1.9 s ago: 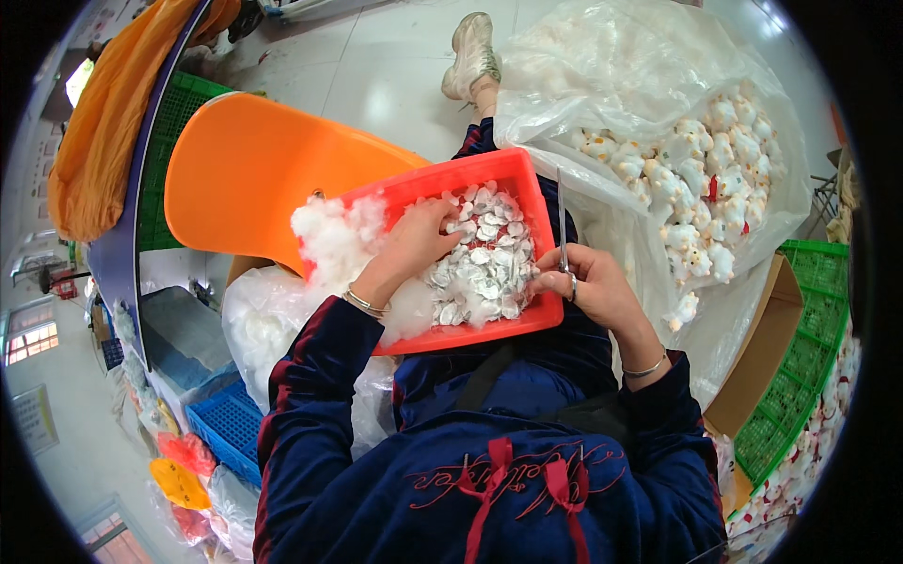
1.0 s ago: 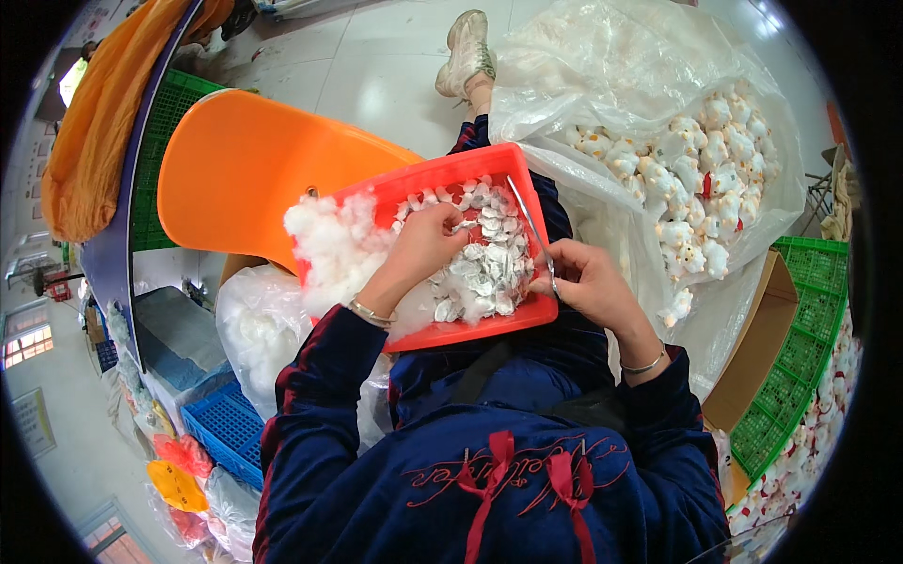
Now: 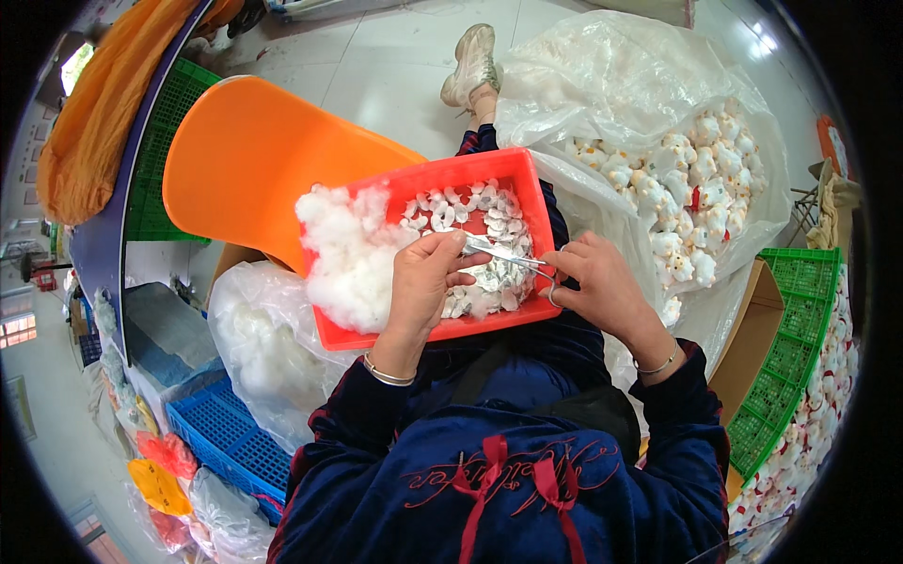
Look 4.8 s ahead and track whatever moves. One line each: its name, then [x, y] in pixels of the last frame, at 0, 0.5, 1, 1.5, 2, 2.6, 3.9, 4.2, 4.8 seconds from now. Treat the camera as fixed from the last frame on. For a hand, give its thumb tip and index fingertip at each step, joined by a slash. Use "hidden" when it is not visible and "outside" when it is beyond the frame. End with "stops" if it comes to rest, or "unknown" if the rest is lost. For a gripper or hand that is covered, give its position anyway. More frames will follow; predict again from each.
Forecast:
metal forceps: [514, 259] [512, 262] [513, 271] [514, 275] [513, 280] [508, 280] [540, 295] [537, 277] [539, 287]
small white fabric toy piece: [470, 244] [472, 251] [469, 256] [474, 261] [472, 257] [469, 252] [491, 276] [480, 252] [491, 266]
left hand: [455, 236]/[468, 237] [459, 240]/[470, 244] [456, 245]/[465, 246] [464, 250]/[473, 251] [458, 248]/[463, 245] [463, 254]/[464, 245] [487, 274]/[487, 277] [466, 244]/[460, 265] [486, 255]/[483, 266]
right hand: [552, 295]/[546, 265] [554, 300]/[548, 264] [555, 313]/[547, 283] [551, 313]/[545, 285] [537, 329]/[541, 299] [523, 334]/[532, 302] [575, 342]/[573, 318] [583, 324]/[586, 302] [583, 322]/[582, 288]

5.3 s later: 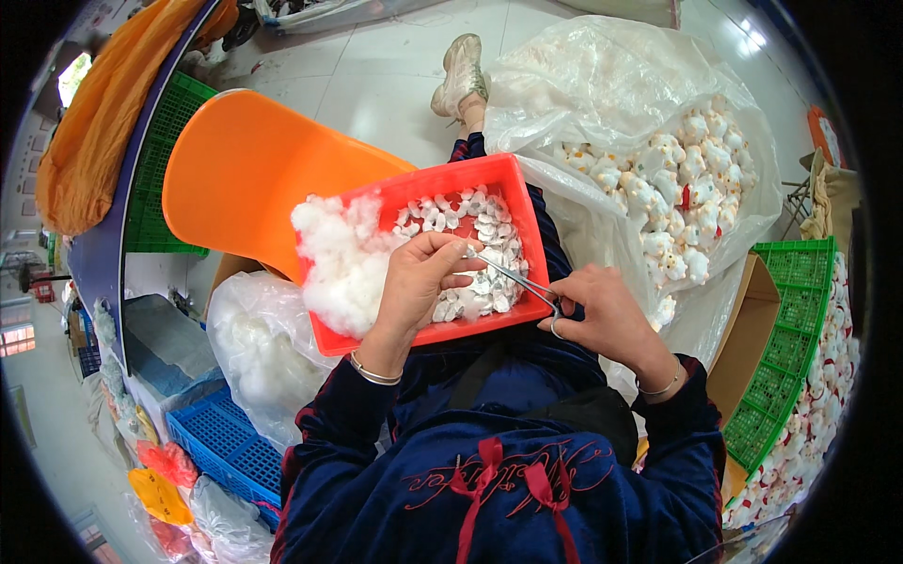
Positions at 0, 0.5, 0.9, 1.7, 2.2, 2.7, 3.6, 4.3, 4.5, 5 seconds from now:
metal forceps: [519, 279] [514, 279] [513, 280] [511, 284] [527, 299] [533, 311] [551, 292] [536, 284] stops
small white fabric toy piece: [470, 251] [472, 248] [477, 249] [475, 251] [487, 276] [482, 288] [500, 270] [482, 248] stops
left hand: [458, 241]/[464, 244] [457, 240]/[465, 243] [460, 242]/[472, 245] [468, 259]/[469, 250] [490, 289]/[501, 255] [476, 289]/[475, 290] [490, 276]/[501, 263] [481, 251]/[483, 244] [479, 246]/[482, 245] [480, 254]/[486, 247]
right hand: [547, 329]/[551, 300] [539, 328]/[546, 304] [529, 332]/[533, 298] [522, 344]/[528, 304] [549, 346]/[552, 323] [564, 356]/[565, 339] [581, 341]/[587, 321] [555, 336]/[560, 321] stops

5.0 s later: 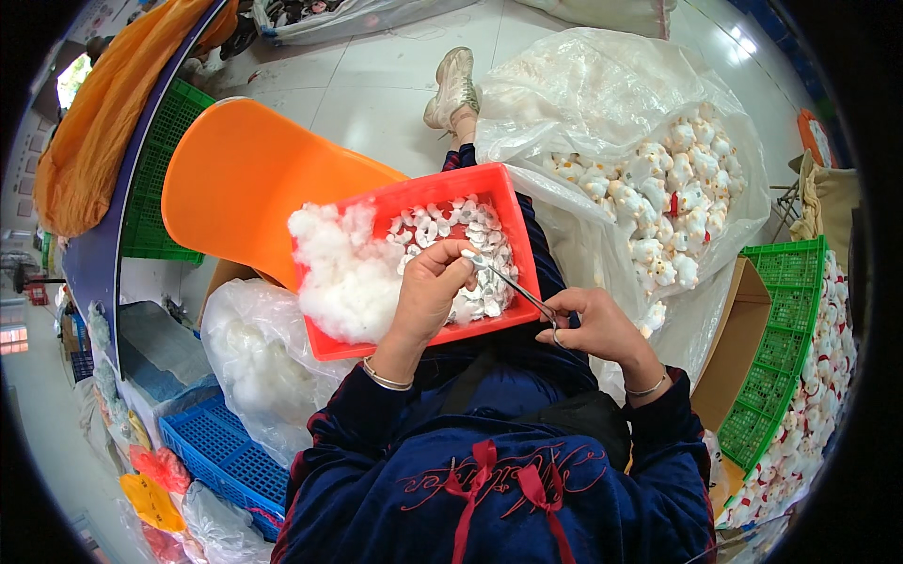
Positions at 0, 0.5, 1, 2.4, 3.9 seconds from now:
metal forceps: [521, 290] [507, 293] [503, 286] [479, 273] [457, 274]
small white fabric toy piece: [473, 257] [471, 249] [473, 248] [360, 262] [377, 249]
tuft of white stuffing: hidden hidden hidden [425, 273] [406, 266]
left hand: [470, 259]/[477, 253] [467, 253]/[470, 246] [472, 254]/[474, 243] [356, 263]/[364, 253] [364, 247]/[378, 244]
right hand: [541, 342]/[546, 321] [517, 341]/[530, 316] [505, 335]/[518, 316] [528, 297]/[522, 277] [493, 313]/[483, 294]

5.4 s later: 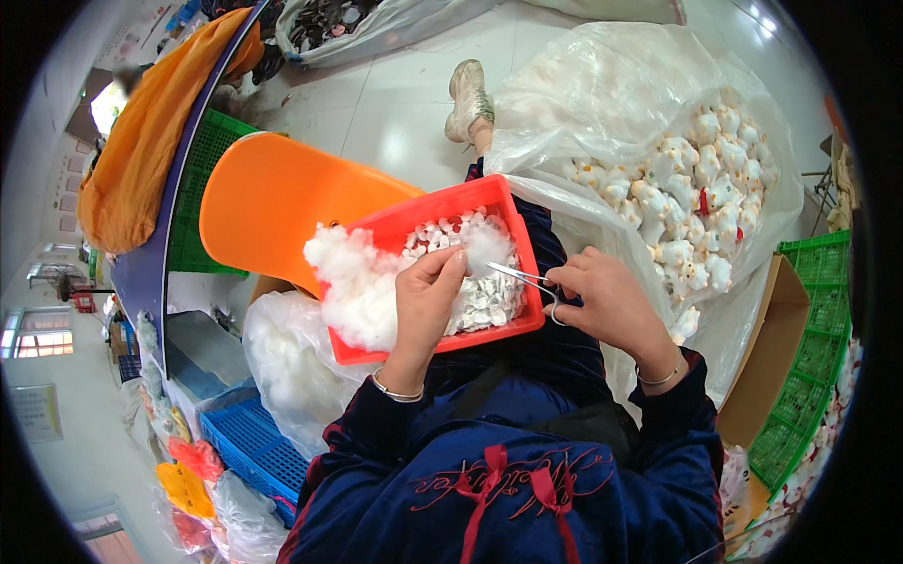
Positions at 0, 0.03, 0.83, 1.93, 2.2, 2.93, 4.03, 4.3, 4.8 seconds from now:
metal forceps: [523, 276] [525, 276] [541, 275] [522, 280] [517, 277] [524, 270] [508, 271] [496, 264] [500, 270]
small white fabric toy piece: [461, 250] [463, 249] [462, 262] [476, 274] [454, 266] [456, 266] [467, 270] [446, 260] [458, 267]
tuft of white stuffing: [483, 247] [484, 247] [486, 263] [489, 267] [469, 253] [471, 263] [470, 270] [451, 257] [462, 267]
left hand: [460, 257]/[468, 250] [462, 258]/[470, 252] [471, 270]/[473, 263] [470, 269]/[473, 263] [453, 257]/[457, 250] [465, 275]/[467, 261] [458, 260]/[465, 253] [438, 251]/[444, 252] [449, 258]/[455, 258]
right hand: [558, 313]/[553, 284] [558, 313]/[554, 284] [577, 325]/[579, 269] [558, 314]/[552, 273] [552, 327]/[549, 273] [558, 320]/[553, 257] [554, 297]/[550, 277] [546, 300]/[539, 252] [549, 302]/[536, 264]

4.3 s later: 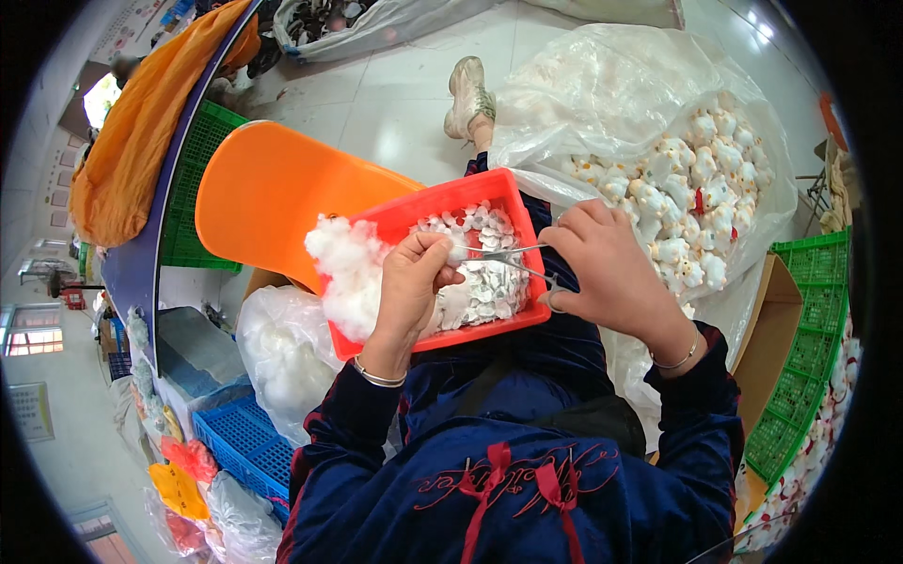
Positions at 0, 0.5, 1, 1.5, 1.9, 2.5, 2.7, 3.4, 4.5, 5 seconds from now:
metal forceps: [505, 257] [508, 262] [494, 261] [500, 260] [493, 269] [487, 290] [480, 291] [515, 258] [513, 267] [493, 258]
small white fabric toy piece: [453, 252] [466, 259] [448, 252] [407, 245] [402, 251] [402, 230] [416, 228] [450, 247] [467, 262] [451, 257]
tuft of white stuffing: hidden hidden hidden hidden [442, 275] [428, 292] [433, 287] [467, 244] [475, 263] [457, 255]
left hand: [446, 243]/[451, 244] [456, 251]/[462, 250] [436, 244]/[446, 240] [405, 242]/[411, 240] [388, 253]/[395, 247] [392, 228]/[402, 233] [400, 225]/[410, 231] [449, 249]/[457, 238] [462, 258]/[471, 252] [440, 249]/[450, 244]
right hand: [554, 293]/[548, 244] [556, 294]/[544, 257] [537, 301]/[530, 260] [544, 291]/[537, 255] [537, 290]/[529, 271] [528, 327]/[517, 277] [521, 321]/[508, 277] [559, 294]/[546, 263] [561, 293]/[555, 272] [542, 288]/[532, 243]

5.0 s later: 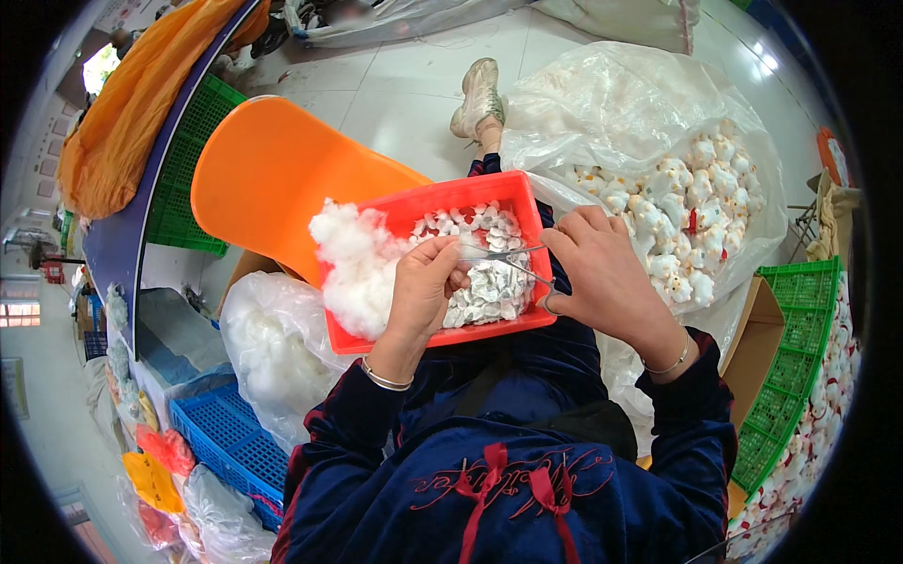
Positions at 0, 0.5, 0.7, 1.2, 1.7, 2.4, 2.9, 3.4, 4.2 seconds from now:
metal forceps: [508, 258] [510, 270] [511, 264] [504, 268] [496, 274] [500, 270] [506, 278] [478, 277] [481, 250]
small white fabric toy piece: [463, 254] [471, 263] [457, 259] [463, 263] [453, 257] [457, 258] [467, 256] [461, 226] [447, 222]
left hand: [452, 245]/[462, 241] [463, 258]/[470, 256] [451, 255]/[460, 252] [454, 256]/[462, 250] [442, 253]/[450, 246] [446, 251]/[457, 248] [460, 254]/[467, 247] [457, 241]/[454, 219] [449, 234]/[451, 219]
right hand: [554, 291]/[549, 246] [559, 301]/[554, 272] [555, 298]/[547, 248] [553, 300]/[543, 263] [529, 316]/[524, 269] [542, 309]/[537, 257] [537, 318]/[545, 299] [466, 318]/[479, 328] [507, 304]/[520, 259]

